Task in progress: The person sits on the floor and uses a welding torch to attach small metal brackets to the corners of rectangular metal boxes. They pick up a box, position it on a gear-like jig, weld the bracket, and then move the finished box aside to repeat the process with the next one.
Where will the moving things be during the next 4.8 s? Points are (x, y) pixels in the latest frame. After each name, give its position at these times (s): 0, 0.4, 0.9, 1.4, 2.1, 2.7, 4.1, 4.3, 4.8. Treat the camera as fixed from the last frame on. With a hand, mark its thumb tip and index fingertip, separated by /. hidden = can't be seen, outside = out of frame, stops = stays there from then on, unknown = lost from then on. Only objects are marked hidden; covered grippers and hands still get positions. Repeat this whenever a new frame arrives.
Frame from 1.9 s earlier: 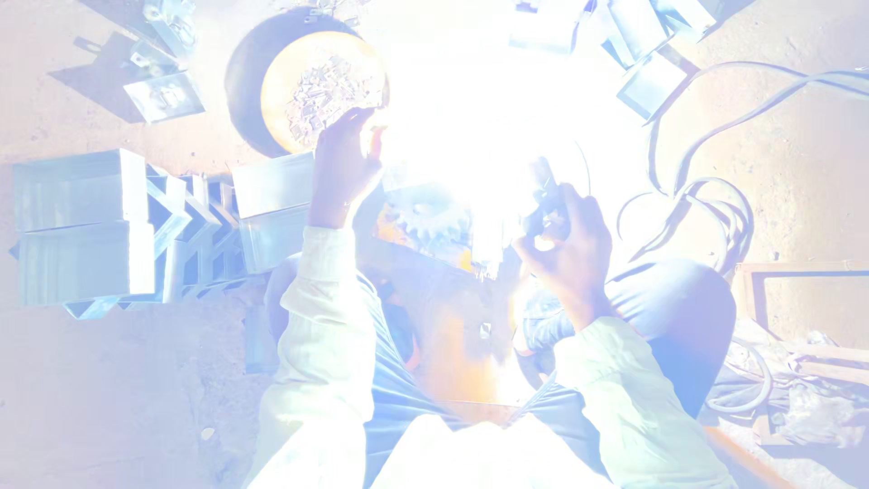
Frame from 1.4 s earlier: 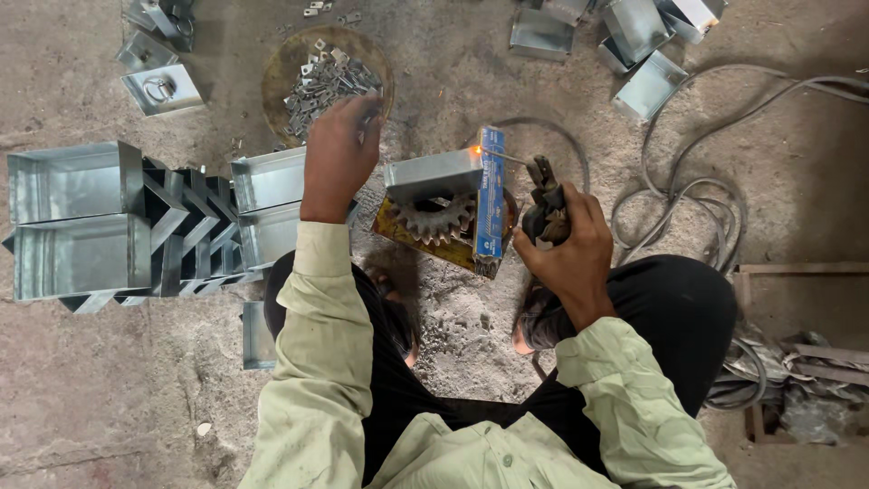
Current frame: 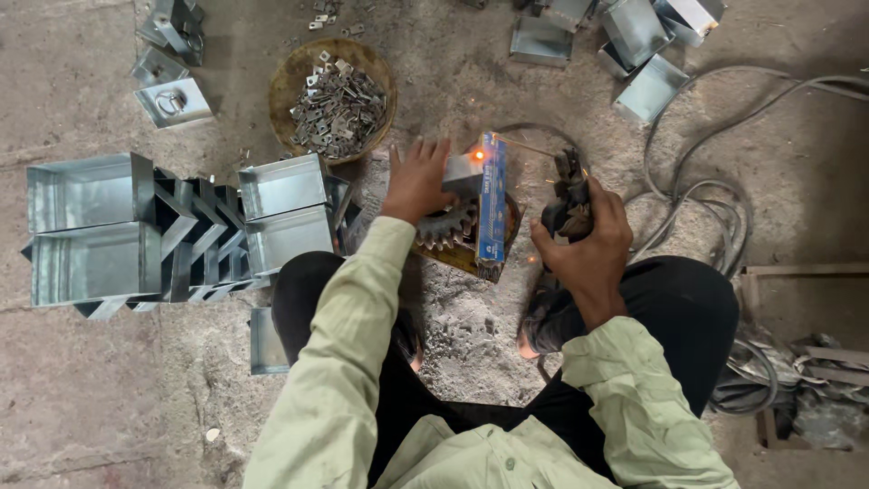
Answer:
black welding electrode holder with rod: (569, 201) (576, 199) (549, 207) (540, 212) (543, 207) (540, 209) (559, 235) (551, 236) (551, 233)
rectangular galvanized metal box: (441, 177) (423, 129) (423, 155) (426, 154) stops
left hand: (450, 197)/(444, 142) (434, 135)/(418, 124) (416, 153)/(420, 161) (420, 154)/(425, 160) stops
right hand: (537, 220)/(585, 178) (541, 222)/(591, 178) (520, 232)/(563, 181) (516, 238)/(552, 187) (520, 236)/(557, 184) (517, 238)/(555, 187) (527, 250)/(576, 213) (523, 255)/(570, 214) (523, 250)/(561, 211)

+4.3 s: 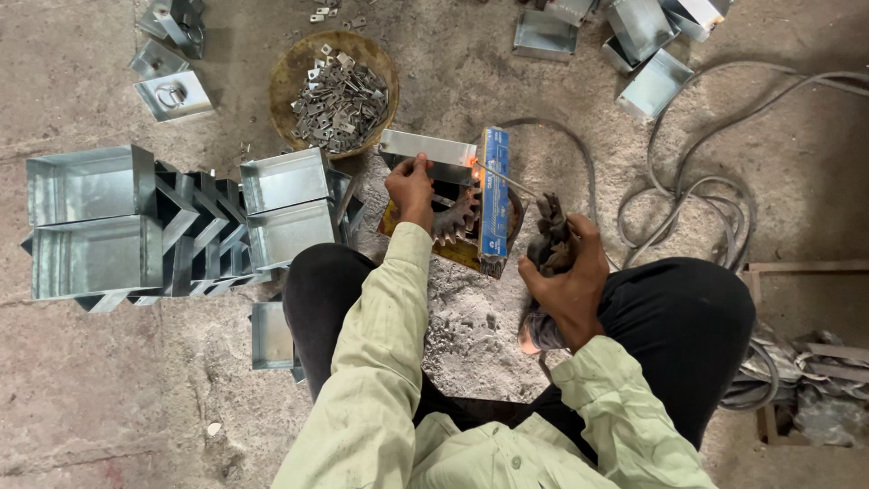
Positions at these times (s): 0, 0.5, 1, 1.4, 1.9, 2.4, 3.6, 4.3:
black welding electrode holder with rod: (551, 238) (551, 235) (562, 233) (553, 234) (551, 229) (582, 227) (662, 231) (613, 219)
left hand: (423, 154)/(426, 160) (425, 155)/(425, 160) (400, 163)/(401, 172) (365, 169)/(373, 178) (369, 171)/(375, 181) (372, 179)/(377, 179) (440, 66)/(450, 37) (350, 380)/(345, 370)
right hand: (523, 256)/(570, 216) (522, 252)/(562, 213) (527, 248)/(577, 211) (524, 251)/(572, 210) (523, 250)/(563, 208) (541, 240)/(596, 207) (629, 238)/(684, 226) (599, 219)/(638, 201)

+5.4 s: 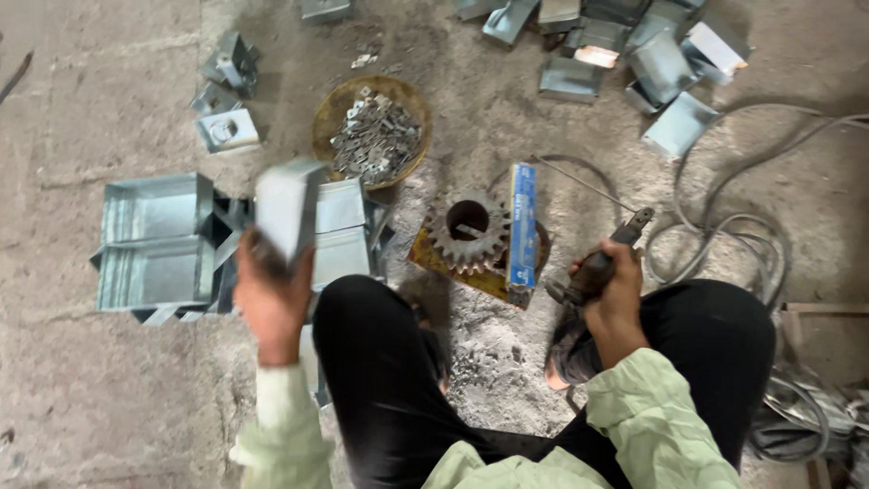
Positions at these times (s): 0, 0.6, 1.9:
black welding electrode holder with rod: (602, 262) (601, 248) (566, 255)
rectangular galvanized metal box: (287, 211) (466, 208) hidden
left hand: (310, 252)/(256, 231) (456, 219)/(460, 186) (402, 129)/(394, 107)
right hand: (608, 244)/(610, 247) (564, 261)/(617, 228) (541, 269)/(577, 228)

